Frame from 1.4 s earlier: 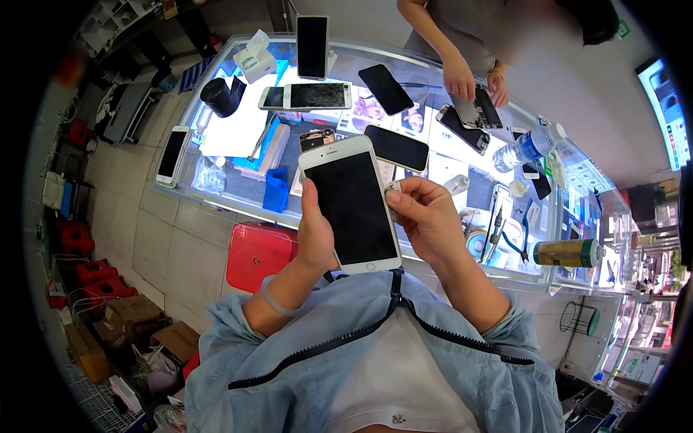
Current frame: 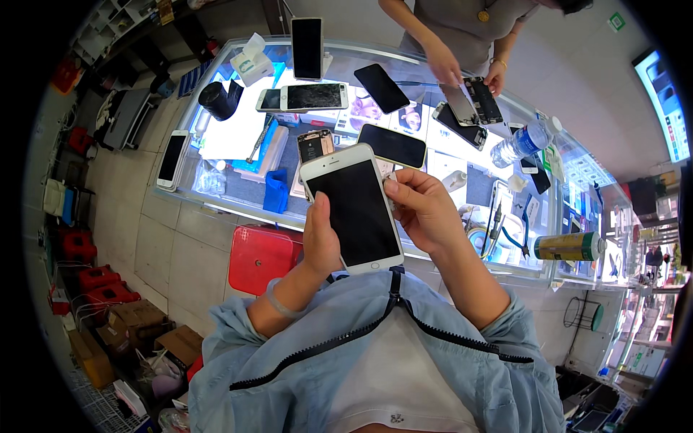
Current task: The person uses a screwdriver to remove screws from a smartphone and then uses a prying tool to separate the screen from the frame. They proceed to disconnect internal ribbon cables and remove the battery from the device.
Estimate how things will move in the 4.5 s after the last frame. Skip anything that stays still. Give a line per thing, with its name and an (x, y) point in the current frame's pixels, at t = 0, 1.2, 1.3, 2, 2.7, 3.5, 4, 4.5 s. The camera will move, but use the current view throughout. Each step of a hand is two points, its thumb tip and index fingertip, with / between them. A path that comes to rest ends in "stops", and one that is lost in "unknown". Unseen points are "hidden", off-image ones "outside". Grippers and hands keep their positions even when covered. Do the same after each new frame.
white smartphone: (353, 209) (370, 210) (369, 210) (370, 213) (375, 225) (363, 221) (361, 223) (364, 229)
thin metal prying blade: (390, 179) (433, 183) (430, 185) (417, 194) (420, 203) (412, 212) (411, 214) (410, 218)
left hand: (317, 189)/(355, 180) (328, 181)/(399, 183) (324, 182)/(397, 181) (314, 196)/(396, 181) (333, 243)/(395, 188) (280, 216)/(381, 184) (285, 224)/(370, 184) (315, 253)/(384, 196)
right hand: (391, 184)/(389, 180) (427, 184)/(430, 177) (429, 186)/(431, 180) (416, 202)/(418, 196) (416, 213)/(424, 208) (413, 224)/(417, 217) stops

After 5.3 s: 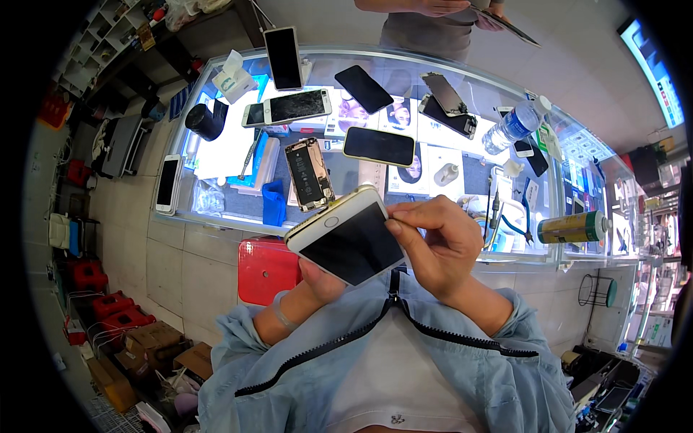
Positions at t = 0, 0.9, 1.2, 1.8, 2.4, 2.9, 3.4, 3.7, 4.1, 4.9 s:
white smartphone: (348, 236) (346, 223) (347, 229) (347, 234) (351, 240) (359, 245) (354, 233) (354, 220) (341, 216) (336, 223)
thin metal prying blade: (390, 218) (387, 198) (388, 200) (390, 212) (394, 219) (396, 211) (393, 196) (386, 186) (383, 198) (386, 210)
left hand: (290, 262)/(351, 196) (281, 219)/(370, 191) (293, 241)/(365, 187) (273, 251)/(364, 195) (303, 265)/(370, 202) (318, 274)/(391, 210) (292, 221)/(389, 204) (298, 211)/(378, 184) (281, 204)/(364, 180) (265, 217)/(346, 184)
right hand: (389, 225)/(398, 215) (386, 202)/(390, 200) (387, 211)/(393, 203) (392, 220)/(398, 212) (392, 228)/(400, 219) (393, 222)/(401, 215) (393, 193)/(391, 200) (383, 196)/(385, 193) (384, 208)/(386, 197) (387, 221)/(393, 216)

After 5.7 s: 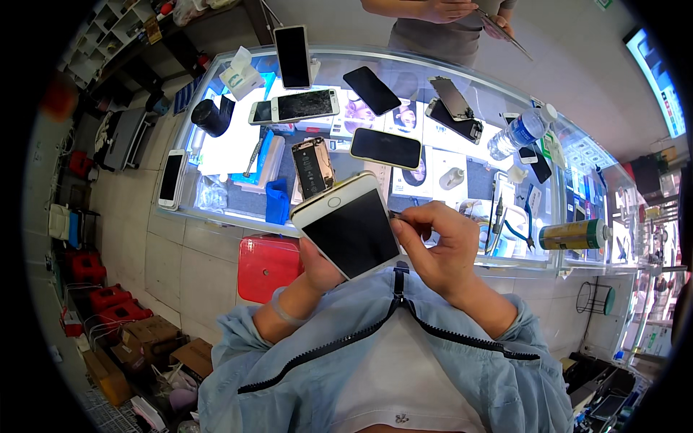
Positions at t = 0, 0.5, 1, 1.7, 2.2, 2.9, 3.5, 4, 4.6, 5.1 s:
white smartphone: (348, 226) (340, 233) (358, 227) (335, 215) (327, 217) (332, 221) (335, 211) (330, 210) (320, 213) (337, 215)
thin metal prying blade: (394, 215) (382, 214) (390, 206) (387, 223) (382, 223) (379, 215) (384, 215) (381, 222) (411, 204) hidden
left hand: (291, 239)/(353, 189) (284, 251)/(332, 196) (314, 209)/(376, 200) (275, 202)/(342, 178) (260, 220)/(316, 181) (266, 213)/(325, 181) (285, 188)/(341, 171) (270, 201)/(324, 172) (280, 196)/(331, 182) (314, 203)/(343, 193)
right hand: (397, 223)/(401, 218) (380, 220)/(386, 215) (391, 210)/(382, 214) (388, 232)/(396, 227) (383, 229)/(391, 227) (376, 224)/(377, 220) (383, 223)/(385, 222) (380, 231)/(388, 224) (405, 204)/(410, 199) (401, 215)/(409, 192)

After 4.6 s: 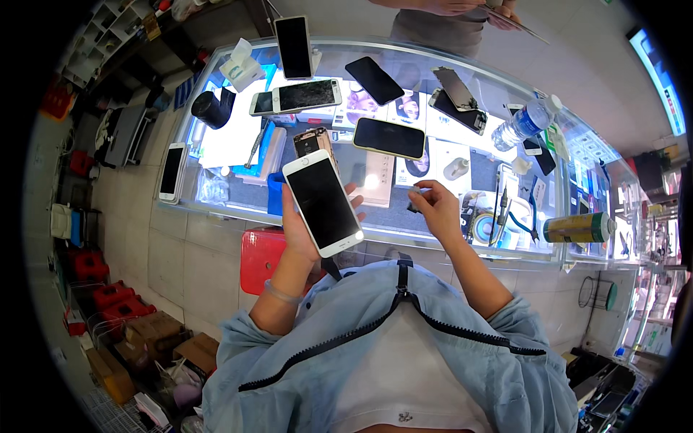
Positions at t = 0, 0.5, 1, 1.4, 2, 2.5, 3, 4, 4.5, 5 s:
white smartphone: (323, 204) (340, 205) (363, 203) (366, 200) (340, 201) stops
red plastic stool: (264, 260) (264, 260) (264, 260) (264, 260) (264, 260) (264, 260) (264, 260) (289, 304) (318, 311) (310, 265)
opened rose-gold phone body: (313, 145) (313, 145) (313, 145) (309, 156) (284, 157) stops
left hand: (282, 187)/(334, 172) (317, 194)/(346, 184) (372, 235)/(374, 186) (344, 196)/(343, 172) (278, 201)/(278, 190) (314, 216)/(325, 200) (291, 261)/(279, 254) (309, 346)/(300, 347) (309, 321)/(288, 316) (330, 304)/(315, 288)
right hand: (409, 195)/(414, 190) (404, 206)/(413, 182) (375, 241)/(377, 180) (378, 232)/(380, 181) (370, 205)/(343, 179) (382, 196)/(348, 188) (334, 292)/(325, 279) (339, 317)/(332, 294) (341, 300)/(328, 284) (349, 262)/(339, 236)

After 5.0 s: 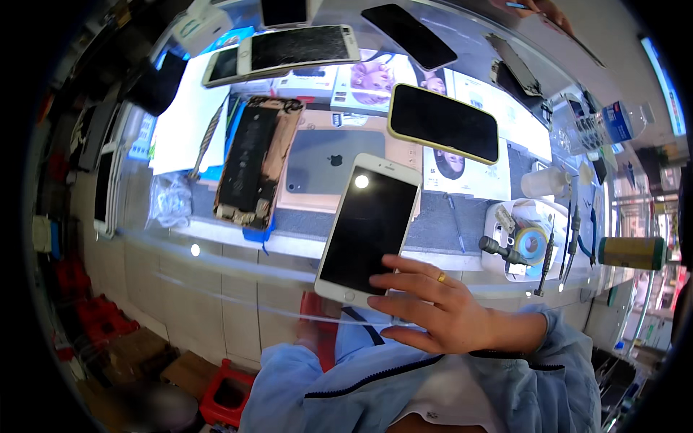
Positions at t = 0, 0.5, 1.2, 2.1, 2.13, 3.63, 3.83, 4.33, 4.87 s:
white smartphone: (368, 229) (368, 229) (368, 229) (377, 236) stops
thick grey screwdriver: (504, 251) (504, 251) (504, 251) (497, 240) (496, 241) (449, 263) (448, 269) (536, 253) (583, 235)
left hand: (329, 329)/(309, 310) (327, 288)/(322, 268) (282, 350)/(349, 290) (350, 156)/(371, 106) (350, 156)/(368, 100) (343, 234)/(369, 170) (343, 234)/(369, 171) (345, 236)/(369, 179) (343, 233)/(368, 171)
right hand: (389, 342)/(372, 306) (369, 321)/(371, 272) (387, 291)/(377, 258) (500, 253)/(497, 230) (501, 252)/(497, 228) (419, 274)/(467, 247) (415, 277)/(457, 255) (464, 255)/(585, 196) (589, 234)/(595, 221)

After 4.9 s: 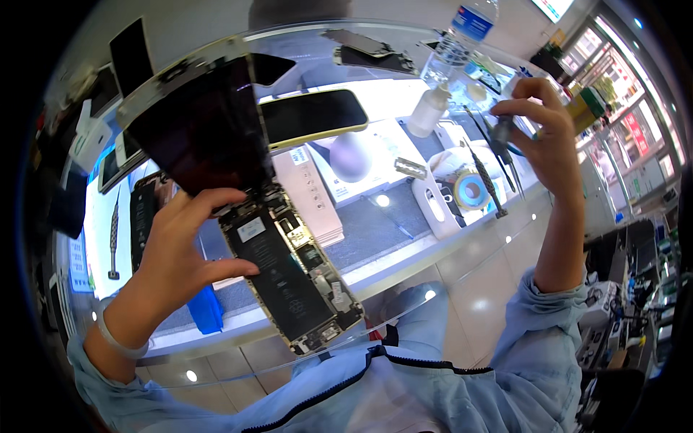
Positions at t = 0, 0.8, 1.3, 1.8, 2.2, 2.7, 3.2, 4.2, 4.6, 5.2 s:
white smartphone: (287, 265) (274, 263) (273, 265) (278, 249) (285, 250) (284, 260) (282, 263) (283, 264) (287, 262) (335, 293)
thick grey screwdriver: (501, 132) (490, 132) (490, 132) (490, 132) (490, 132) (490, 132) (489, 132) (511, 153) (503, 160) hidden
slim silver screwdriver: (486, 182) (486, 182) (483, 188) (517, 264) (506, 277) (494, 194) (490, 179) stops
left hand: (251, 273)/(237, 198) (246, 269)/(223, 189) (246, 267)/(226, 188) (252, 252)/(237, 176) (251, 251)/(241, 180) (251, 263)/(236, 189) (250, 270)/(233, 191) (248, 269)/(232, 192) (252, 270)/(242, 194) (272, 293)/(279, 248)
right hand: (504, 125)/(499, 107) (494, 163)/(480, 154) (487, 174)/(470, 164) (509, 230)/(499, 224) (497, 237)/(498, 229) (488, 180)/(479, 173) (488, 136)/(487, 122) (508, 146)/(506, 129) (501, 140)/(502, 137) (409, 271)/(391, 219)

